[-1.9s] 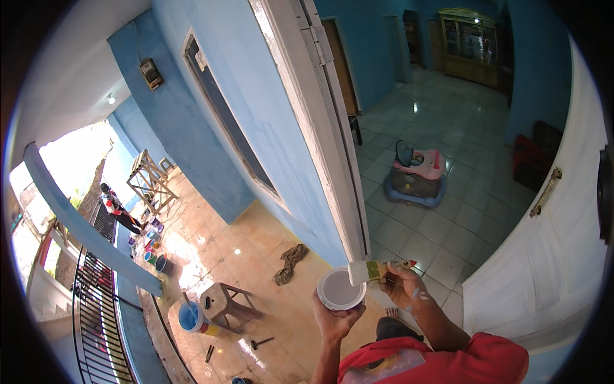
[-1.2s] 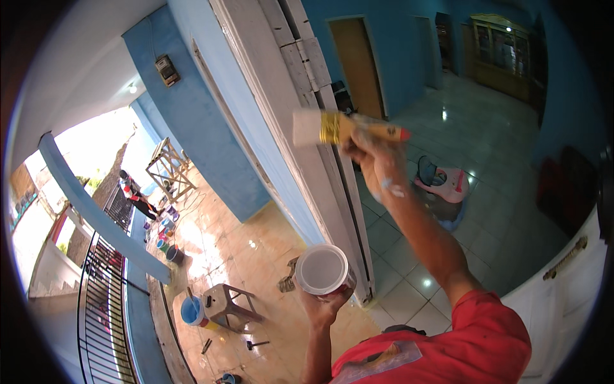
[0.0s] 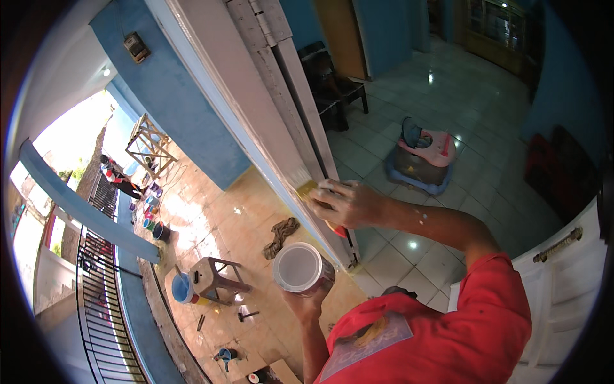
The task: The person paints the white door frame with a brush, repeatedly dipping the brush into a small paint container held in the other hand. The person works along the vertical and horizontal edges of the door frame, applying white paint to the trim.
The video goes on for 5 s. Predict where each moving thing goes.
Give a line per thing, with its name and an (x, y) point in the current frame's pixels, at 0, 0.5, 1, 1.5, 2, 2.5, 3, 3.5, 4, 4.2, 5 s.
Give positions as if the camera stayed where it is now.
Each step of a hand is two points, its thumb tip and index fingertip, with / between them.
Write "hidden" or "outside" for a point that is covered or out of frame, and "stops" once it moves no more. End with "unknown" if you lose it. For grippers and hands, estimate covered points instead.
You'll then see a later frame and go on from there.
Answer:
small can of white paint: (300, 268) (311, 262) (300, 266) (290, 282) (298, 267) (291, 278) (295, 265) (286, 288) (291, 299) (293, 301) (303, 300)
wooden paintbrush with red tip: (319, 204) (273, 109) outside outside outside (175, 9) (274, 146) (326, 217) (328, 185) (338, 229) (349, 244)
left hand: (329, 281)/(291, 263) (338, 280)/(297, 259) (328, 280)/(287, 263) (327, 280)/(285, 266) (329, 278)/(287, 265) (322, 284)/(283, 273) (320, 276)/(284, 261) (315, 296)/(282, 285) (321, 306)/(292, 295) (322, 309)/(292, 297) (331, 308)/(300, 296)
right hand: (324, 205)/(315, 200) outside (218, 1)/(222, 1) unknown

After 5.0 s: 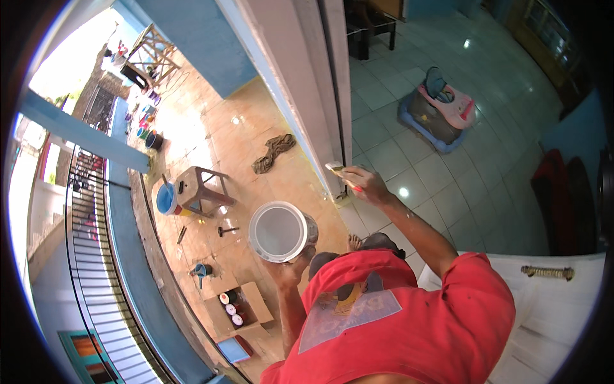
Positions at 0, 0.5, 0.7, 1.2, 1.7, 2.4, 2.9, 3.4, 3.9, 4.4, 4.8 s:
small can of white paint: (281, 232) (315, 237) (324, 243) (319, 277) (316, 300) (253, 269) (227, 234) (202, 213) (197, 217) (201, 223) (201, 222)
wooden paintbrush with red tip: (344, 178) (358, 214) (336, 239) (321, 292) (323, 312) (276, 244) (255, 213) (225, 212) (211, 224) (211, 233) (211, 231)
left hand: (310, 248)/(279, 227) (336, 251)/(294, 222) (344, 260)/(301, 229) (341, 288)/(292, 270) (335, 307)/(286, 295) (272, 277)/(230, 263) (244, 250)/(210, 228) (211, 233)/(190, 202) (202, 237)/(188, 204) (205, 243)/(191, 208) (205, 243)/(192, 207)
right hand: (348, 180)/(341, 172) (354, 221)/(355, 206) (332, 252)/(330, 237) (317, 300)/(312, 291) (318, 315)/(318, 305) (274, 243)/(276, 235) (255, 207)/(258, 202) (224, 209)/(228, 205) (210, 224)/(216, 220) (210, 233)/(216, 229) (211, 231)/(216, 230)

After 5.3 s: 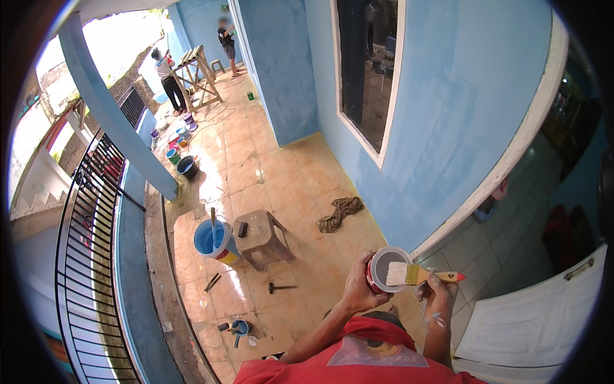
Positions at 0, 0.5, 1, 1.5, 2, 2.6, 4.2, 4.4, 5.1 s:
small can of white paint: (389, 270) (387, 270) (400, 260) (439, 230) (448, 201) (443, 186) stops
wooden paintbrush with red tip: (424, 276) (423, 276) (437, 271) (573, 190) hidden hidden hidden hidden hidden
left hand: (391, 292)/(374, 253) (393, 293)/(376, 254) (404, 285)/(393, 246) (442, 253)/(435, 216) (437, 183)/(444, 195) (437, 170)/(441, 181) (440, 206)/(441, 177) (441, 204)/(443, 181) (441, 186)/(441, 179)
right hand: (431, 274)/(428, 273) (431, 276)/(425, 275) (442, 271)/(437, 270) (577, 194)/(578, 189) unknown

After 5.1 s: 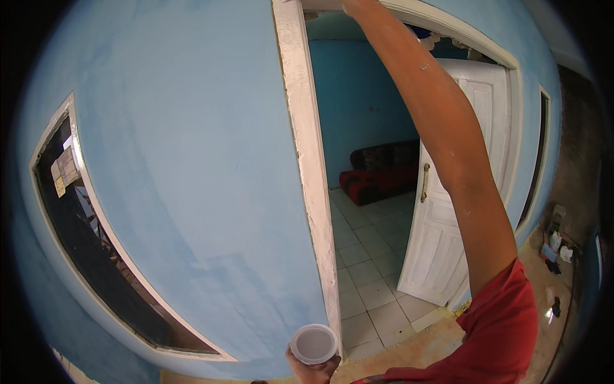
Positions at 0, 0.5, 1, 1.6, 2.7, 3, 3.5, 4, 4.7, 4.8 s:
small can of white paint: (314, 346) (317, 345) (316, 346) (318, 344) (330, 338) (331, 339) (333, 337) (351, 332) (349, 335) (345, 337)
left hand: (316, 352)/(304, 342) (298, 344)/(316, 346) (298, 344)/(315, 346) (303, 344)/(318, 344) (342, 346)/(319, 332) (346, 351)/(317, 333) (353, 346)/(322, 328) (372, 341)/(339, 323) (371, 344)/(336, 328) (370, 344)/(334, 329)
right hand: outside outside outside outside outside outside outside (449, 9)/(447, 8) outside/(438, 2) outside/(446, 3)

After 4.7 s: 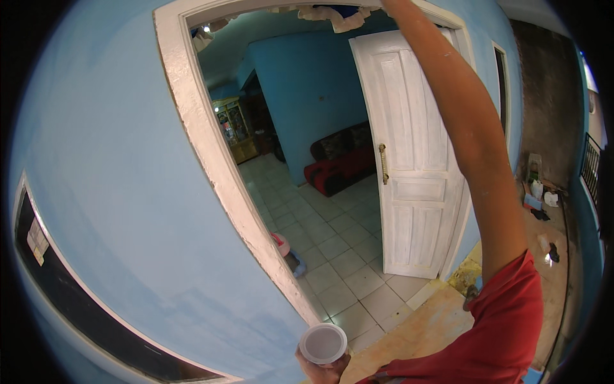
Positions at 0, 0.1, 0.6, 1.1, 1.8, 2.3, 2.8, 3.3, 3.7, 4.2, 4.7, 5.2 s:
small can of white paint: (323, 345) (319, 348) (319, 354) (307, 354) (364, 352) (398, 322) (429, 306) (428, 306) (413, 303) (378, 283) (372, 277) (376, 275)
wooden paintbrush with red tip: hidden hidden hidden (403, 42) (372, 342) (407, 314) (453, 273) (455, 269) (441, 271) (426, 211) hidden hidden
left hand: (347, 350)/(310, 340) (346, 351)/(308, 341) (343, 359)/(306, 348) (333, 364)/(294, 348) (382, 367)/(352, 336) (415, 336)/(385, 311) (443, 318)/(409, 302) (445, 316)/(411, 303) (430, 312)/(395, 300) (398, 294)/(363, 283) (398, 285)/(358, 278) (403, 278)/(364, 276)
right hand: outside outside outside (410, 25)/(407, 26) (370, 349)/(376, 343) (408, 325)/(408, 316) (453, 271)/(452, 268) (458, 260)/(457, 263) (444, 265)/(436, 267) (429, 211)/(426, 202) outside outside

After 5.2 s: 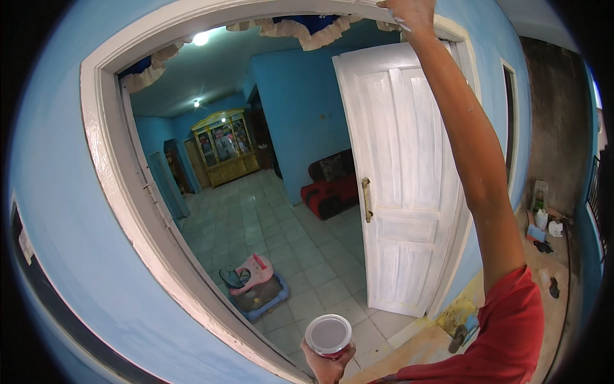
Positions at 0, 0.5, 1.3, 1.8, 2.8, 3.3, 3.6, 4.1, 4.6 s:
small can of white paint: (328, 336) (316, 345) (328, 343) (311, 349) (315, 351) (318, 350) (338, 340) (341, 342) (334, 345)
left hand: (358, 346)/(317, 333) (351, 355)/(308, 339) (353, 354)/(313, 342) (336, 358)/(299, 349) (347, 359)/(304, 348) (348, 360)/(305, 347) (366, 354)/(324, 339) (369, 353)/(328, 341) (364, 354)/(323, 343)

